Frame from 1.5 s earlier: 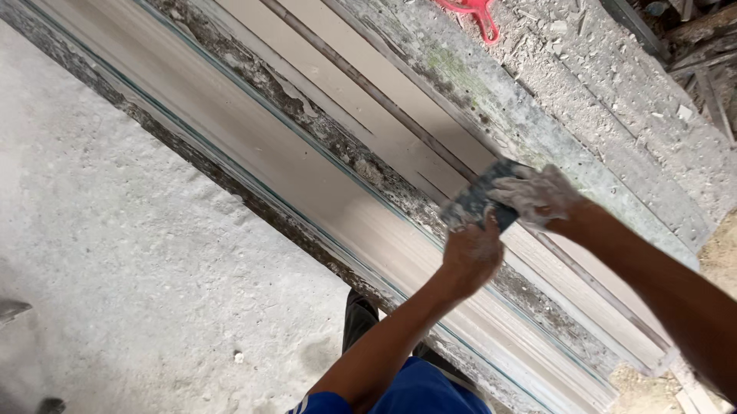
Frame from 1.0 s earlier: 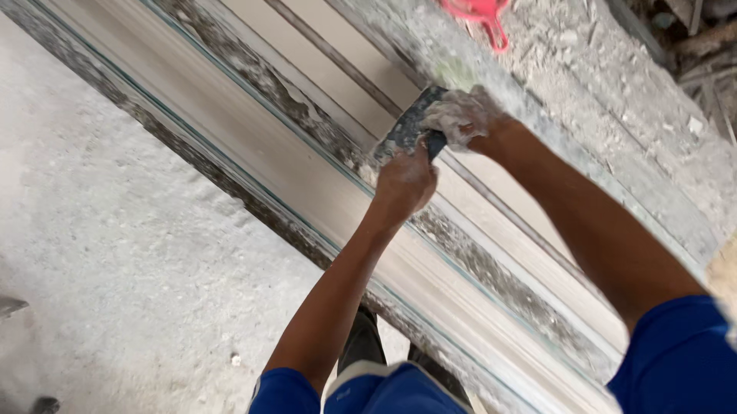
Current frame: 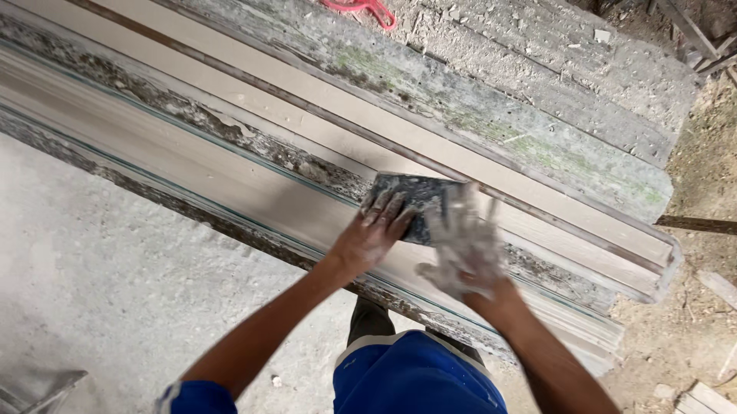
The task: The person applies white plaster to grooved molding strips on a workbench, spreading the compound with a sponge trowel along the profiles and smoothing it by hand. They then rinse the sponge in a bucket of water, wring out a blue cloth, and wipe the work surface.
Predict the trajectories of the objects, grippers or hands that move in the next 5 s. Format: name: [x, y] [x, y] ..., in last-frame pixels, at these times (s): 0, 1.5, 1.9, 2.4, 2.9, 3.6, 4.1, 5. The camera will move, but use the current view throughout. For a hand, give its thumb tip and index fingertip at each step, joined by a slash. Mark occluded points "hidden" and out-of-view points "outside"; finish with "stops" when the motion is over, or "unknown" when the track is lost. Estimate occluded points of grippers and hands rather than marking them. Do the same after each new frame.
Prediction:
dark flat plaster scraper: [415, 205] [399, 168] [381, 138] [494, 242] [445, 247] [516, 298] [593, 295] [732, 297]
left hand: [402, 223]/[410, 207] [395, 200]/[385, 173] [407, 170]/[392, 150] [481, 269]/[480, 240] [417, 273]/[435, 253] [496, 316]/[495, 303] [569, 310]/[577, 302] [713, 319]/[701, 307]
right hand: [417, 258]/[435, 203] [418, 193]/[401, 168] [409, 146]/[398, 134] [517, 261]/[504, 229] [440, 284]/[452, 251] [615, 340]/[608, 296] [643, 308]/[612, 301] [731, 333]/[726, 328]

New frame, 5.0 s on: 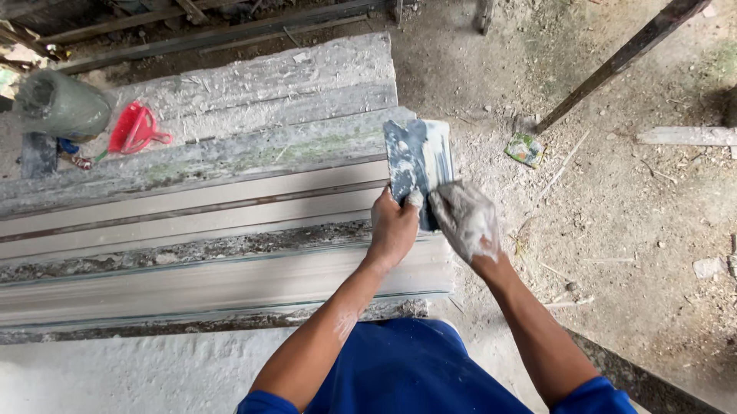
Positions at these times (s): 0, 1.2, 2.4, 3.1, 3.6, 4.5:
dark flat plaster scraper: [419, 170] [469, 171] [257, 327] outside outside outside
left hand: [419, 194]/[417, 190] [446, 186]/[455, 184] [251, 351]/[254, 346] outside outside outside
right hand: [435, 196]/[440, 193] [541, 165]/[502, 122] [397, 345]/[412, 364] [193, 349]/[216, 349] outside outside

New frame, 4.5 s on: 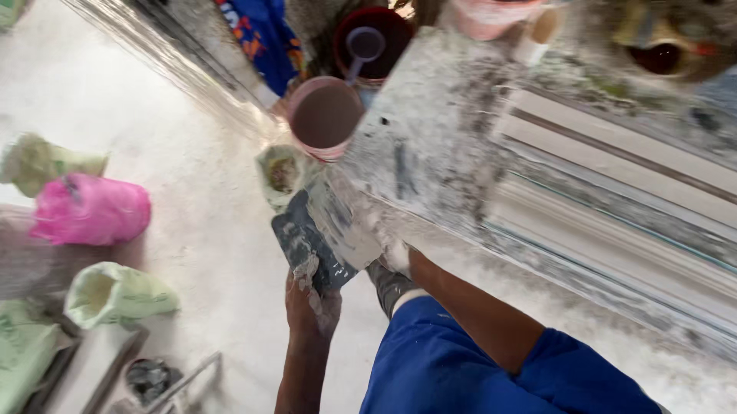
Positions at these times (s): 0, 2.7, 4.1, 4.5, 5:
dark flat plaster scraper: [326, 230] [306, 121] [330, 118] stops
left hand: [312, 268]/[313, 249] [289, 118]/[292, 112] [330, 116]/[334, 105] [330, 122]/[335, 108] [334, 112]/[337, 106]
right hand: [382, 206]/[354, 203] [374, 146]/[375, 127] [344, 110]/[346, 107] [346, 111]/[348, 109] [336, 118]/[339, 115]

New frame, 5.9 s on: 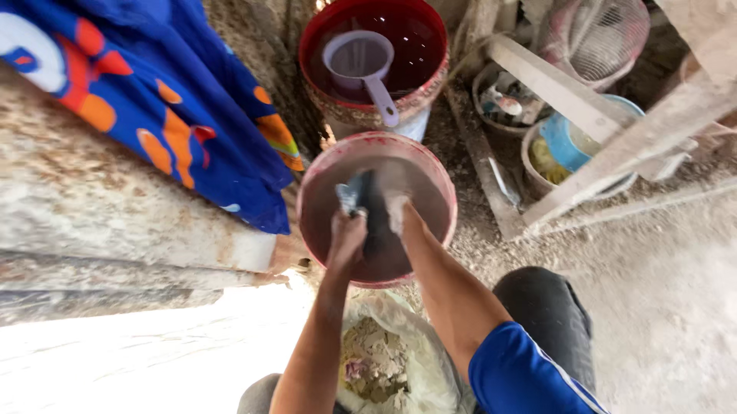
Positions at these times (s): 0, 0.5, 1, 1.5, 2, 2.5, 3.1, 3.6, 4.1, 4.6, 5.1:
dark flat plaster scraper: [360, 202] [349, 223] [348, 233] [354, 232] [349, 224] [359, 218] [363, 211] [354, 200] [352, 213] [353, 222] [364, 217]
left hand: [364, 206]/[364, 202] [335, 190]/[338, 216] [347, 218]/[354, 209] [347, 219]/[348, 212] [352, 222]/[351, 202] [352, 213]/[332, 189] [367, 210]/[363, 211] [344, 198]/[343, 189] [348, 214]/[332, 219] [349, 217]/[341, 191] [361, 215]/[348, 182]
right hand: [367, 200]/[365, 195] [339, 195]/[335, 189] [333, 194]/[327, 185] [340, 187]/[339, 175] [342, 174]/[334, 170] [357, 188]/[352, 184] [360, 176]/[366, 164] [372, 179]/[369, 179] [360, 168]/[361, 160] [348, 177]/[349, 168] [360, 184]/[361, 175]

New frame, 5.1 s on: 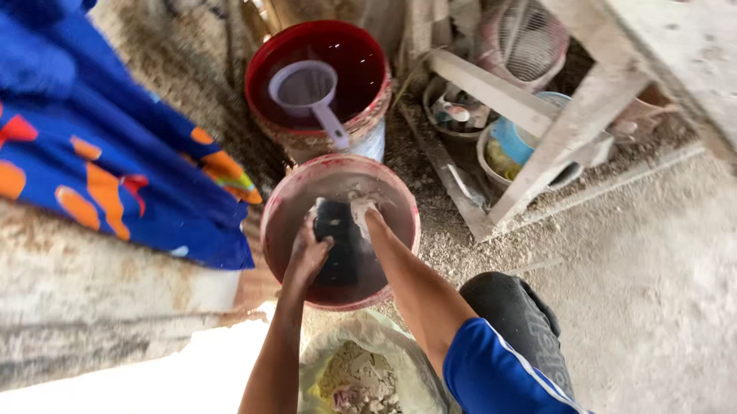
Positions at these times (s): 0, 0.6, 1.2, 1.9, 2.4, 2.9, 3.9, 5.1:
dark flat plaster scraper: [336, 239] [340, 241] [331, 232] [342, 241] [330, 221] [333, 231] [322, 234] [344, 224]
left hand: [333, 238]/[315, 207] [341, 238]/[329, 211] [322, 227]/[305, 206] [341, 234]/[329, 218] [324, 224]/[316, 213] [319, 223]/[292, 207] [334, 243]/[332, 240] [334, 214]/[322, 215]
right hand: [328, 208]/[328, 199] [326, 199]/[328, 190] [344, 204]/[345, 201] [333, 205]/[337, 193] [338, 198]/[356, 187] [352, 179]/[369, 174] [304, 202]/[311, 189] [361, 181]/[367, 179]

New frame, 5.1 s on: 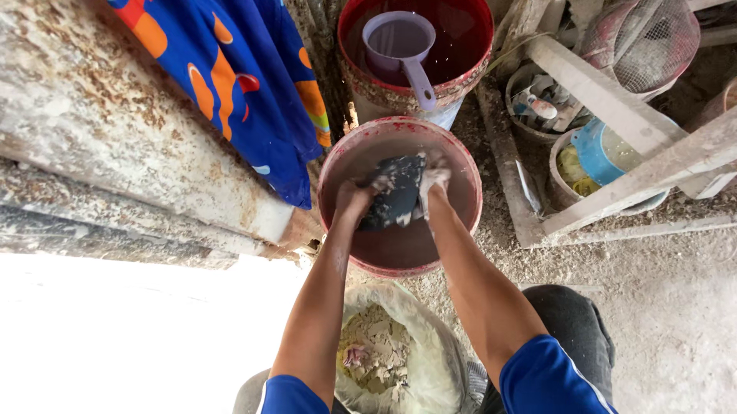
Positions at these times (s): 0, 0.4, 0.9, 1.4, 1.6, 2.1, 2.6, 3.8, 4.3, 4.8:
dark flat plaster scraper: [391, 192] [391, 213] [387, 209] [382, 192] [387, 204] [388, 204] [390, 183] [392, 200] [387, 187] [387, 207]
left hand: [387, 179]/[372, 177] [382, 179]/[374, 165] [387, 199]/[380, 173] [368, 164]/[369, 162] [378, 178]/[376, 163] [390, 201]/[383, 195] [381, 186]/[369, 172] [390, 196]/[378, 172] [375, 175]/[372, 186] [389, 194]/[370, 181]
right hand: [421, 153]/[425, 154] [388, 170]/[388, 171] [384, 160]/[388, 157] [386, 162]/[392, 161] [402, 162]/[408, 157] [401, 148]/[405, 140] [400, 160]/[413, 158] [391, 158]/[385, 153] [413, 148]/[421, 141] [387, 169]/[401, 149]

